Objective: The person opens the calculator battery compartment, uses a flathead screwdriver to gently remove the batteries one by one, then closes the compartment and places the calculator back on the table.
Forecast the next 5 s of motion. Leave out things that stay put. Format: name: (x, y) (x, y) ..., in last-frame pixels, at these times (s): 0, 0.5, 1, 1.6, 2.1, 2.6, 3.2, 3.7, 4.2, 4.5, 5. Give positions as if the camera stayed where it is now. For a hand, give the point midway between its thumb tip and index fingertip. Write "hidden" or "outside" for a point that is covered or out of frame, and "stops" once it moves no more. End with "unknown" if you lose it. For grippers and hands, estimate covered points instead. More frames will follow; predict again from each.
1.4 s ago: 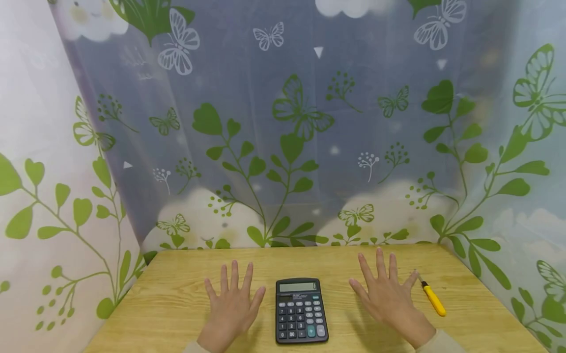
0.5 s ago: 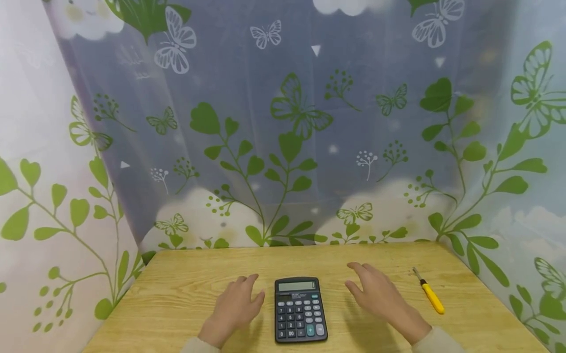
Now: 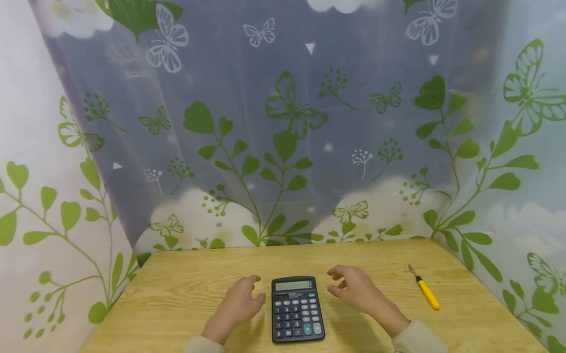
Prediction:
left hand: (265, 280) (265, 282) (265, 282) (267, 283) (269, 284) (271, 285) (274, 287) stops
right hand: (325, 277) (323, 281) (323, 282) (321, 284) (318, 286) stops

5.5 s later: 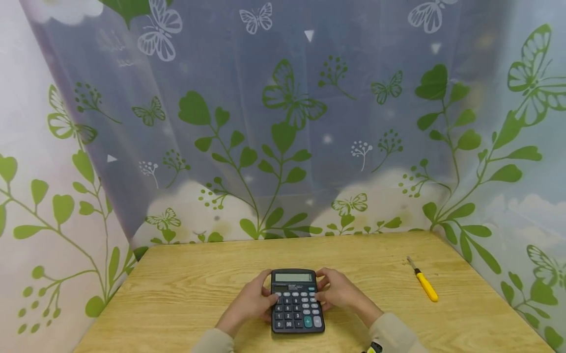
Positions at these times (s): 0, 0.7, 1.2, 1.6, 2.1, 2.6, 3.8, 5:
black desktop calculator: (296, 301) (297, 298) (297, 296) (295, 294) (295, 292) (295, 291) (293, 293) (295, 289)
right hand: (314, 280) (314, 279) (313, 277) (313, 276) (313, 273) (312, 273) (306, 267) (311, 269)

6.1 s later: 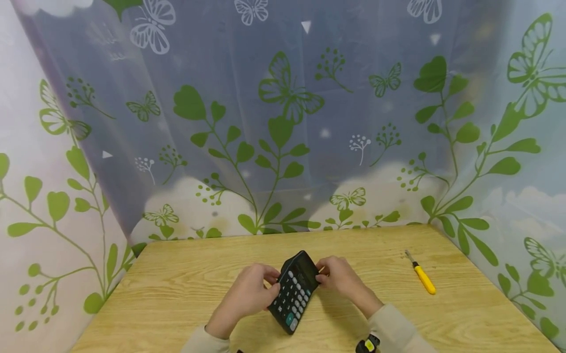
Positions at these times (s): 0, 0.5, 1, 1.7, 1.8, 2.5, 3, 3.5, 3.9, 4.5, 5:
black desktop calculator: (294, 291) (297, 292) (296, 292) (299, 290) (300, 291) (305, 301) (299, 300) (298, 300) (298, 300) (300, 295) (299, 291)
left hand: (282, 278) (288, 281) (292, 278) (302, 284) (303, 285) (311, 291) (283, 270) (281, 268) stops
right hand: (313, 271) (314, 272) (310, 269) (305, 260) (307, 260) (309, 265) (308, 265) (307, 265) (307, 265) (309, 257) (310, 258)

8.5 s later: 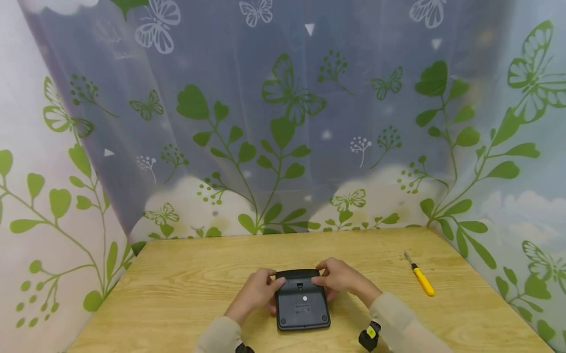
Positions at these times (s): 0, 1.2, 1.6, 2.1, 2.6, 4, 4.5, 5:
left hand: (281, 271) (281, 273) (281, 275) (281, 276) (282, 276) (282, 278) (286, 282) (286, 282)

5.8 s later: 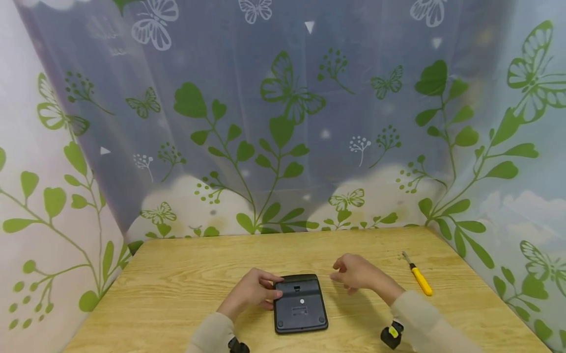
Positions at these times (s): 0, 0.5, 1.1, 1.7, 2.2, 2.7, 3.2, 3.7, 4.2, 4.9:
right hand: (329, 267) (327, 267) (312, 266) (302, 275) (295, 279) (297, 280) (296, 283) (298, 283) (298, 285) (300, 290)

